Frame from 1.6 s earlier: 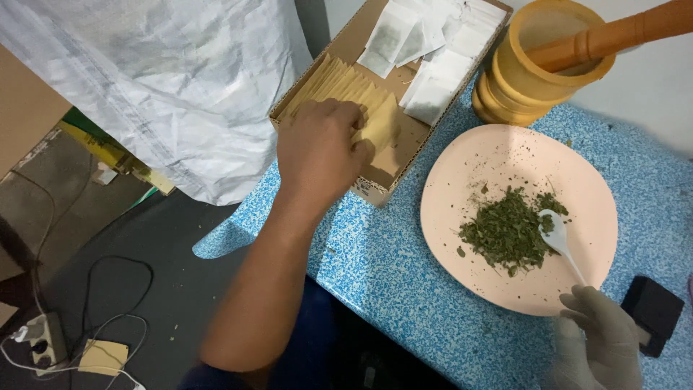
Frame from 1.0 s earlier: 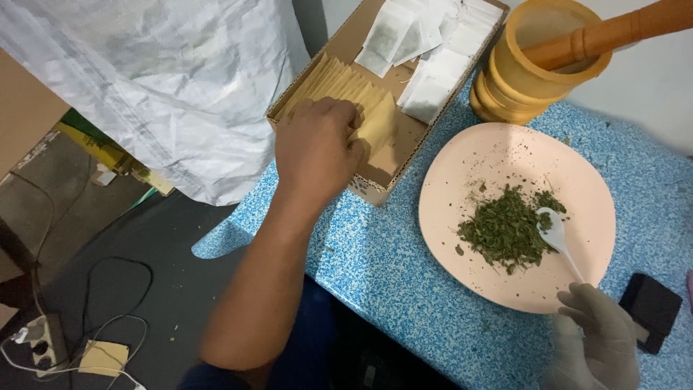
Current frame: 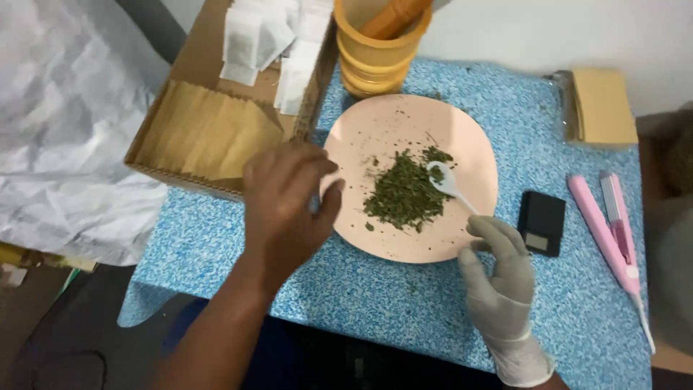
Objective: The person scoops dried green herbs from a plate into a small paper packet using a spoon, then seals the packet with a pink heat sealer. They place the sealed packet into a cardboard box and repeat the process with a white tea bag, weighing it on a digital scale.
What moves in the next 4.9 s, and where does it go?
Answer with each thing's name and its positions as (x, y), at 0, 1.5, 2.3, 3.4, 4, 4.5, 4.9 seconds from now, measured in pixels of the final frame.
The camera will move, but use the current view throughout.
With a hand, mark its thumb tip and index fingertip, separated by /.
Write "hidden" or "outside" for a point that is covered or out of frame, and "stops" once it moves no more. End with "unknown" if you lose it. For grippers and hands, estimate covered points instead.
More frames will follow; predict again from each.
white tea bag: hidden hidden hidden (384, 219) (405, 224) (379, 202) (385, 207)
left hand: (336, 178)/(332, 171) (224, 14)/(241, 28) (219, 22)/(245, 26) (400, 211)/(404, 185) (406, 227)/(408, 213) (371, 200)/(373, 201) (369, 199)/(372, 211)
right hand: (465, 249)/(470, 221) (302, 89)/(292, 66) (293, 87)/(283, 79) (392, 236)/(412, 185) (416, 247)/(429, 219) (478, 215)/(490, 200) (468, 217)/(477, 209)

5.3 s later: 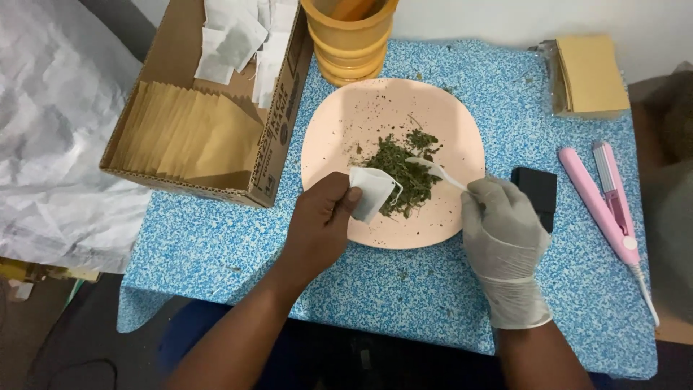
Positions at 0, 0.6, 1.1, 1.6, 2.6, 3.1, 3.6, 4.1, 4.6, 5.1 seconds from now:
white tea bag: (370, 193) (381, 199) (391, 204) (390, 195) (390, 206) (391, 209) (392, 208) (394, 206) (388, 205) (387, 204)
white plastic spoon: (440, 172) (428, 189) (433, 209) (439, 200) (432, 219) (430, 221) (431, 220) (431, 222) stops
left hand: (350, 185)/(356, 207) (364, 203)/(367, 208) (376, 211)/(385, 183) (367, 202)/(364, 174) (368, 201)/(374, 189) (366, 197)/(377, 189) (370, 199)/(376, 187) (375, 206)/(374, 187) (367, 197)/(370, 185) (370, 199)/(371, 184)
right hand: (472, 189)/(475, 184) (469, 210)/(470, 196) (463, 217)/(453, 208) (467, 216)/(462, 204) (454, 230)/(448, 216) (449, 232)/(441, 220) stops

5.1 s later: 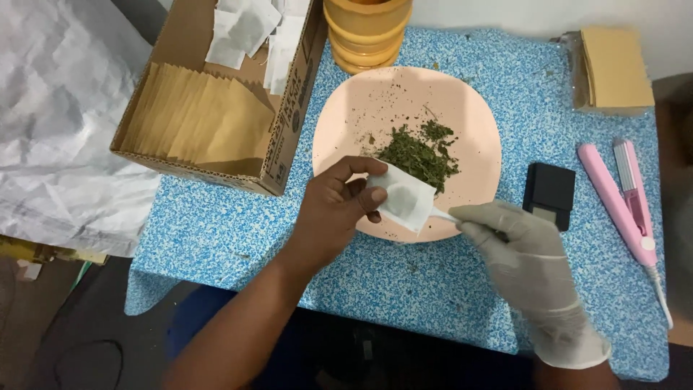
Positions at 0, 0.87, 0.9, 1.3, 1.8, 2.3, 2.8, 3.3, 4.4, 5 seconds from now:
white tea bag: (401, 196) (391, 181) (391, 181) (382, 169) (374, 167) (380, 166) (430, 196) (426, 200) (396, 190) (368, 184)
white plastic spoon: (440, 213) (448, 201) (449, 200) (471, 172) (467, 153) (454, 165) stops
left hand: (383, 190)/(384, 176) (367, 181)/(365, 162) (367, 180)/(364, 162) (366, 180)/(360, 143) (360, 170)/(359, 164) (353, 165)/(366, 167) (400, 199)/(410, 178) (405, 203)/(417, 184) (396, 195)/(396, 175) (372, 184)/(374, 167)
right hand: (459, 228)/(451, 211) (481, 222)/(472, 205) (482, 221)/(473, 205) (502, 201)/(497, 182) (504, 179)/(488, 168) (465, 194)/(465, 178) (449, 208)/(451, 196) (441, 209)/(440, 194) (454, 198)/(455, 182) (611, 217)/(594, 191)

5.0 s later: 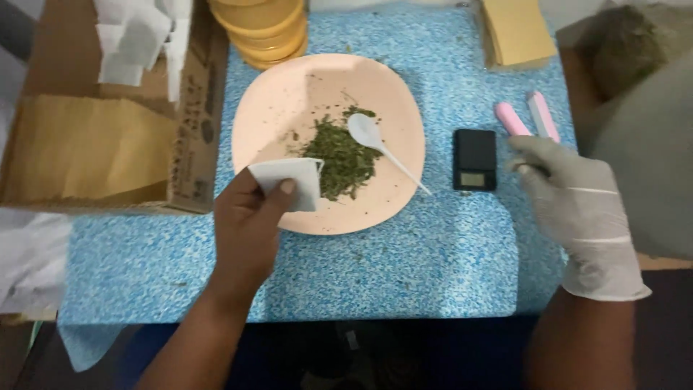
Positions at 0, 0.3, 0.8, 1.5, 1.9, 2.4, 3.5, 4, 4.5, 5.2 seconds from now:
white tea bag: (288, 183) (289, 182) (295, 187) (337, 220) (349, 230) (361, 228) (346, 212) (344, 201) (465, 125) (481, 136)
left hand: (290, 183)/(292, 165) (291, 184)/(294, 166) (300, 189)/(302, 170) (338, 218)/(343, 196) (349, 226)/(353, 211) (365, 240)/(362, 231) (324, 210)/(329, 199) (346, 224)/(340, 201) (336, 221)/(328, 186) (335, 220)/(328, 187)
right hand: (527, 168)/(509, 146) (507, 171)/(494, 148) (503, 165)/(493, 142) (379, 218)/(378, 180) (375, 231)/(375, 203) (366, 244)/(378, 194) (367, 232)/(364, 207) (371, 227)/(367, 202) (475, 154)/(486, 127) (494, 155)/(506, 132)

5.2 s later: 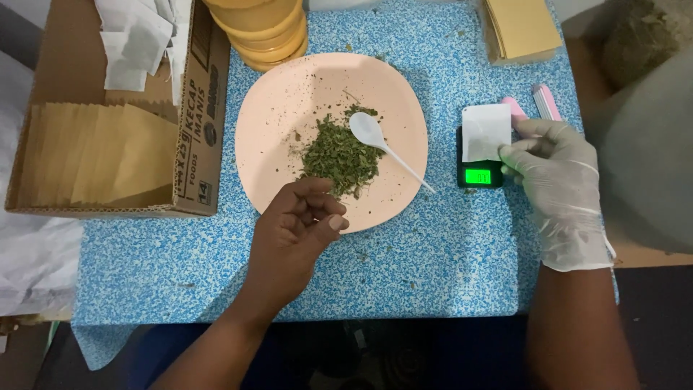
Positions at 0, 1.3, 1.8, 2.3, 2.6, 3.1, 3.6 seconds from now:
right hand: (500, 151)/(512, 128) (553, 127)/(546, 118) (554, 124)/(545, 117) (537, 128)/(537, 120) (517, 142)/(518, 129) (502, 144)/(511, 132) (506, 143)/(513, 120)

